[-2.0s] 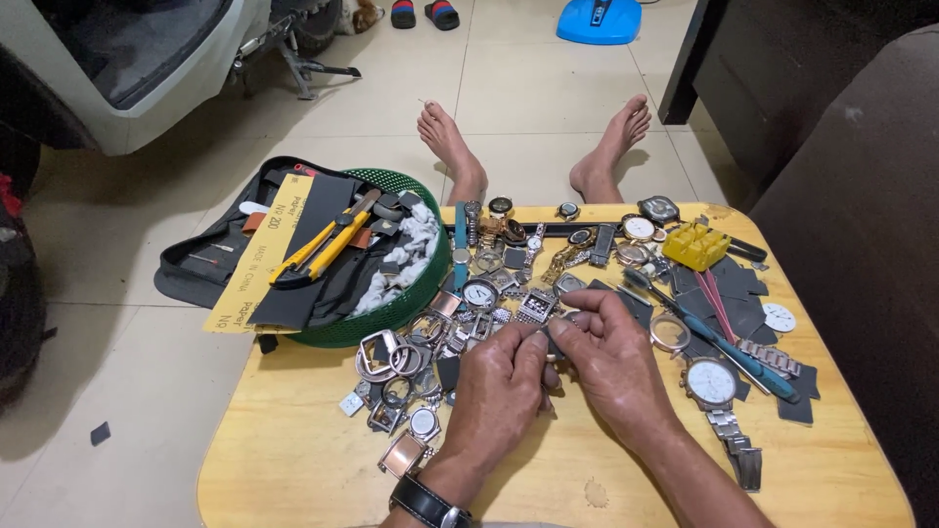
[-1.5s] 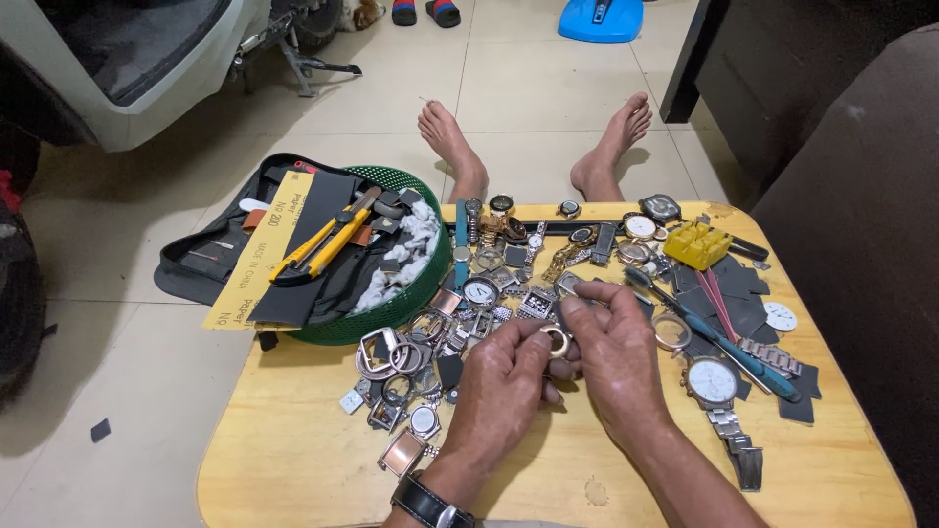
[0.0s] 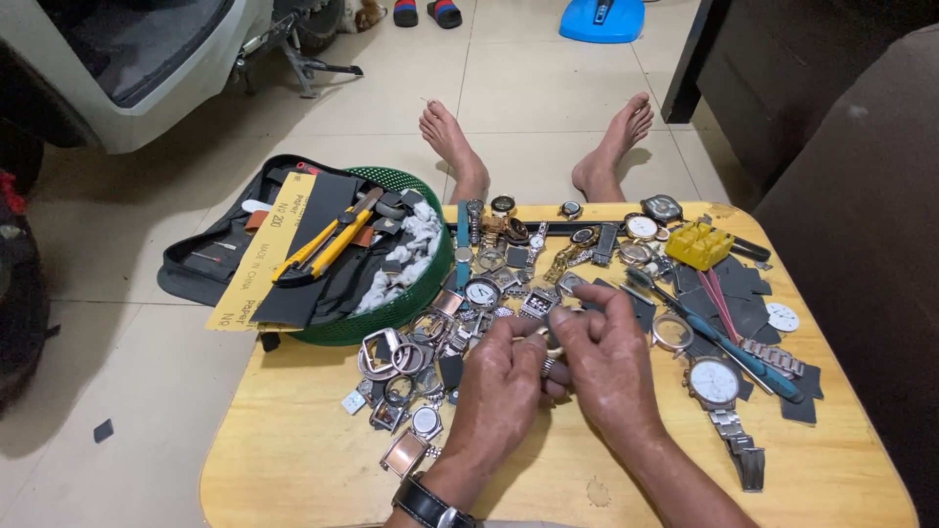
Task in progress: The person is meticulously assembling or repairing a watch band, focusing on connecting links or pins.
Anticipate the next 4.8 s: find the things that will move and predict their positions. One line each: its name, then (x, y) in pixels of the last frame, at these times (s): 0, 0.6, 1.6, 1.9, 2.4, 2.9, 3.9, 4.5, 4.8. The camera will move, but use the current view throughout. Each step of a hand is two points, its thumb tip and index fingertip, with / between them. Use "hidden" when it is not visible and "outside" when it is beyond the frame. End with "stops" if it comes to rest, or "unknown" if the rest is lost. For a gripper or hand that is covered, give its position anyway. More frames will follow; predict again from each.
small dark sandpaper piece: (552, 331) (552, 333) (557, 333) (557, 336) (554, 336) (573, 308) (554, 337) stops
right hand: (557, 318)/(571, 290) (557, 324)/(576, 290) (561, 319)/(576, 293) (558, 325)/(574, 297) (558, 325)/(572, 290) (560, 312)/(570, 290) (559, 332)/(572, 297) stops

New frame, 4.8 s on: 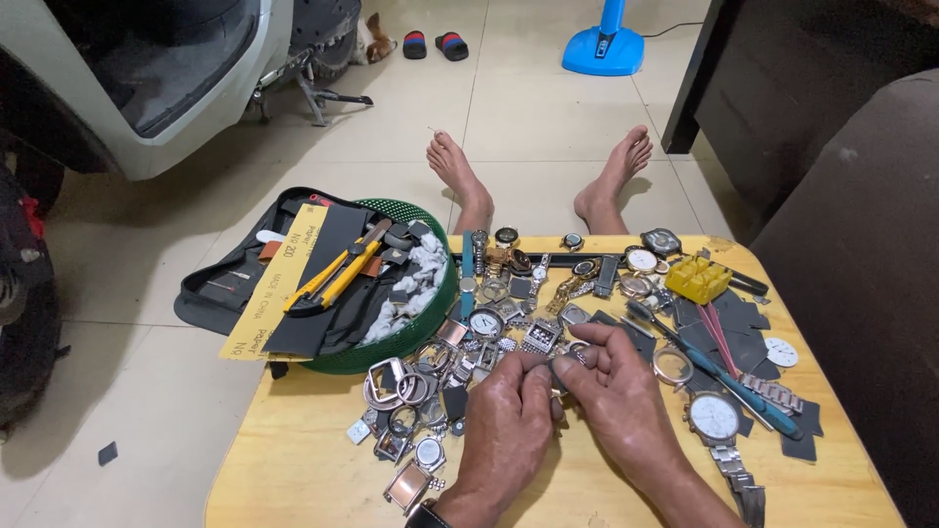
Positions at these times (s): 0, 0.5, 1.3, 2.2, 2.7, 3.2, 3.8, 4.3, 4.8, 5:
small dark sandpaper piece: (559, 373) (558, 359) (566, 356) (558, 364) (565, 363) (563, 364) (581, 356) (569, 355) (560, 356) (553, 364)
left hand: (544, 378)/(558, 376) (542, 373)/(557, 375) (548, 374)/(559, 374) (543, 373)/(554, 368) (547, 369)/(553, 363) (549, 370)/(559, 368) (561, 380)/(528, 352) (548, 377)/(542, 357) (549, 380)/(544, 341) (537, 376)/(531, 342)
right hand: (562, 369)/(573, 332) (563, 353)/(571, 327) (568, 354)/(580, 328) (564, 356)/(576, 328) (568, 356)/(585, 325) (567, 357)/(578, 329) (584, 353)/(590, 334) (572, 363)/(580, 336) (565, 356)/(576, 336) (556, 362)/(567, 337)

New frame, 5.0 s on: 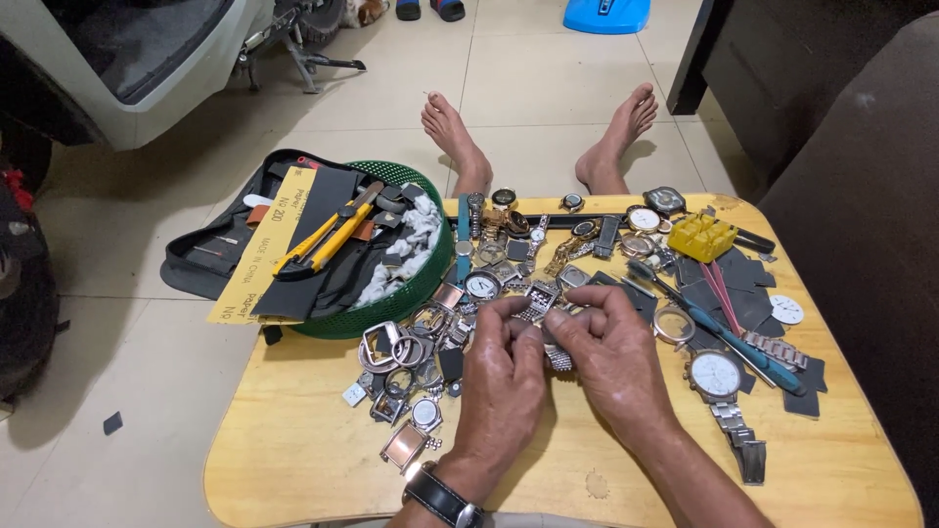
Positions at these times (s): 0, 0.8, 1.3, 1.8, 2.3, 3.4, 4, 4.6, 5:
small dark sandpaper piece: (550, 324) (564, 312) (565, 306) (585, 313) (563, 316) (580, 299) (563, 317) (556, 322) (547, 316)
left hand: (534, 335)/(528, 301) (557, 347)/(565, 341) (569, 347)/(579, 347) (560, 347)/(576, 339) (562, 353)/(573, 337) (565, 352)/(569, 319) (565, 351)/(578, 331) (560, 358)/(569, 329) (550, 359)/(546, 310)
right hand: (554, 321)/(565, 297) (550, 323)/(561, 301) (565, 306)/(570, 293) (550, 325)/(567, 285) (559, 317)/(576, 284) (583, 297)/(593, 288) (562, 314)/(576, 290) (559, 315)/(578, 291) (546, 320)/(548, 299)

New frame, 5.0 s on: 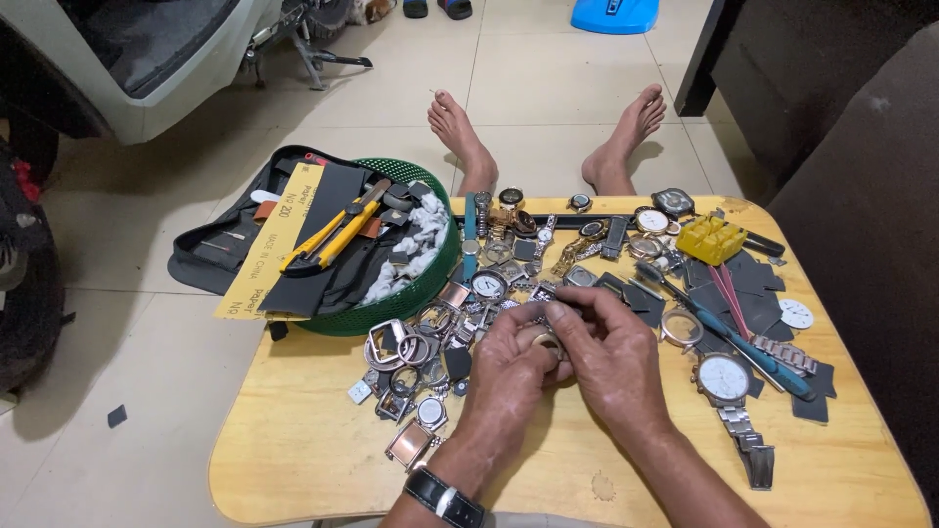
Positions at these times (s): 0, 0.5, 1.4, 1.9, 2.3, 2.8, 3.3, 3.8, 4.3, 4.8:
small dark sandpaper piece: (552, 314) (568, 312) (560, 317) (554, 318) (563, 314) (558, 320) (565, 312) (561, 320) (557, 322) (585, 300)
left hand: (554, 357)/(551, 307) (564, 348)/(570, 327) (567, 353)/(573, 319) (565, 354)/(573, 316) (565, 362)/(575, 324) (563, 365)/(575, 322) (562, 369)/(574, 326) stops
right hand: (551, 318)/(554, 296) (570, 314)/(573, 293) (558, 321)/(568, 295) (558, 318)/(565, 296) (564, 313)/(576, 289) (562, 319)/(574, 287) (566, 308)/(575, 285) (561, 321)/(570, 293) (562, 321)/(585, 283) (583, 298)/(595, 285)

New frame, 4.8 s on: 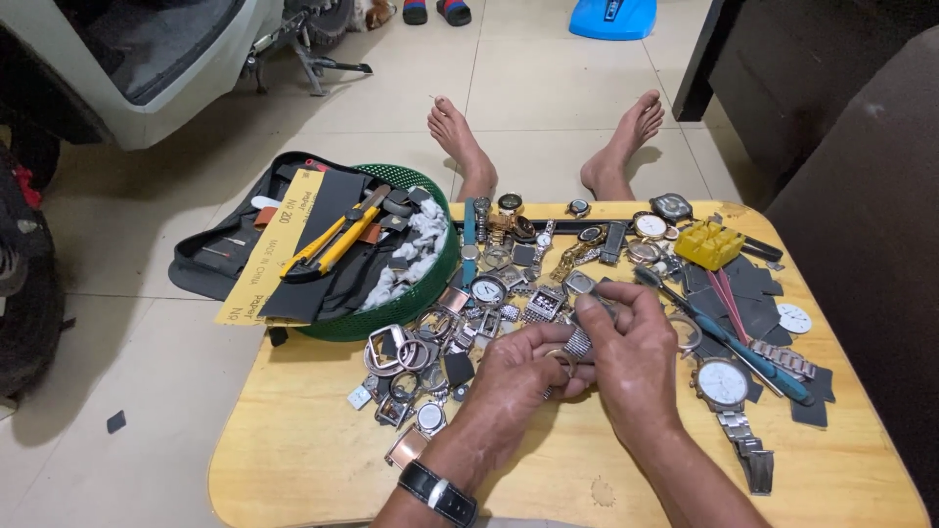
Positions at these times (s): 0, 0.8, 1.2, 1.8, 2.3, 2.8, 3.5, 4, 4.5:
small dark sandpaper piece: (587, 305) (568, 318) (561, 331) (562, 325) (565, 321) (557, 331) (567, 322) (552, 333) (566, 324)
left hand: (562, 376)/(576, 337) (571, 369)/(585, 342) (571, 359)/(584, 339) (569, 366)/(584, 340) (568, 365)/(585, 336) (565, 361)/(579, 329) (569, 371)/(590, 343) (569, 359)/(576, 346) (572, 359)/(584, 335)
right hand: (585, 303)/(596, 291) (567, 318)/(577, 301) (564, 330)/(570, 322) (561, 324)/(574, 297) (567, 318)/(579, 293) (559, 331)/(570, 301) (568, 319)/(576, 303) (551, 333)/(570, 304) (568, 322)/(576, 306)

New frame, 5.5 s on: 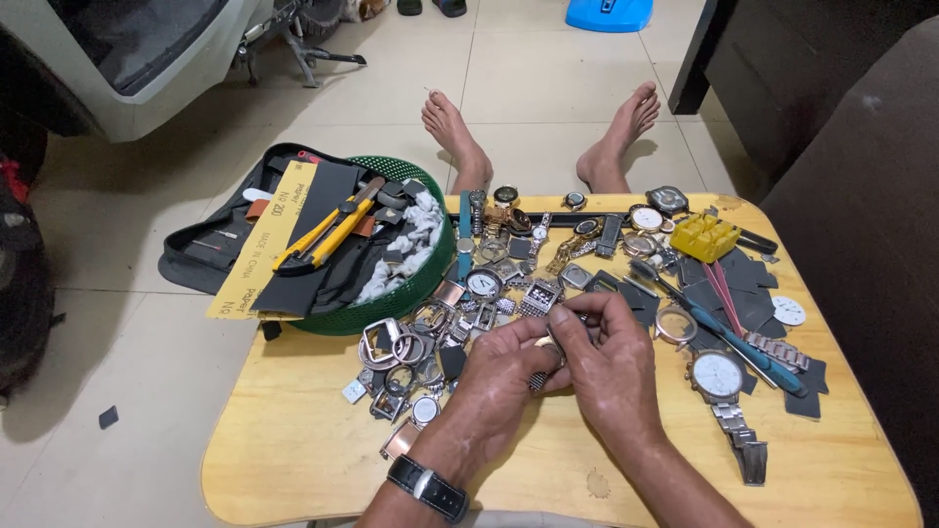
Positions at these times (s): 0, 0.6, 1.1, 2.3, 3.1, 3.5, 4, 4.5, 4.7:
small dark sandpaper piece: (555, 321) (558, 310) (561, 315) (561, 312) (563, 311) (567, 308) (556, 316) (572, 302) (580, 308)
right hand: (554, 318)/(561, 310) (556, 304)/(571, 313) (564, 312)/(570, 287) (557, 307)/(559, 298) (563, 307)/(567, 300) (568, 299)/(575, 295) (556, 312)/(559, 300) (571, 300)/(577, 290) (560, 311)/(566, 286)

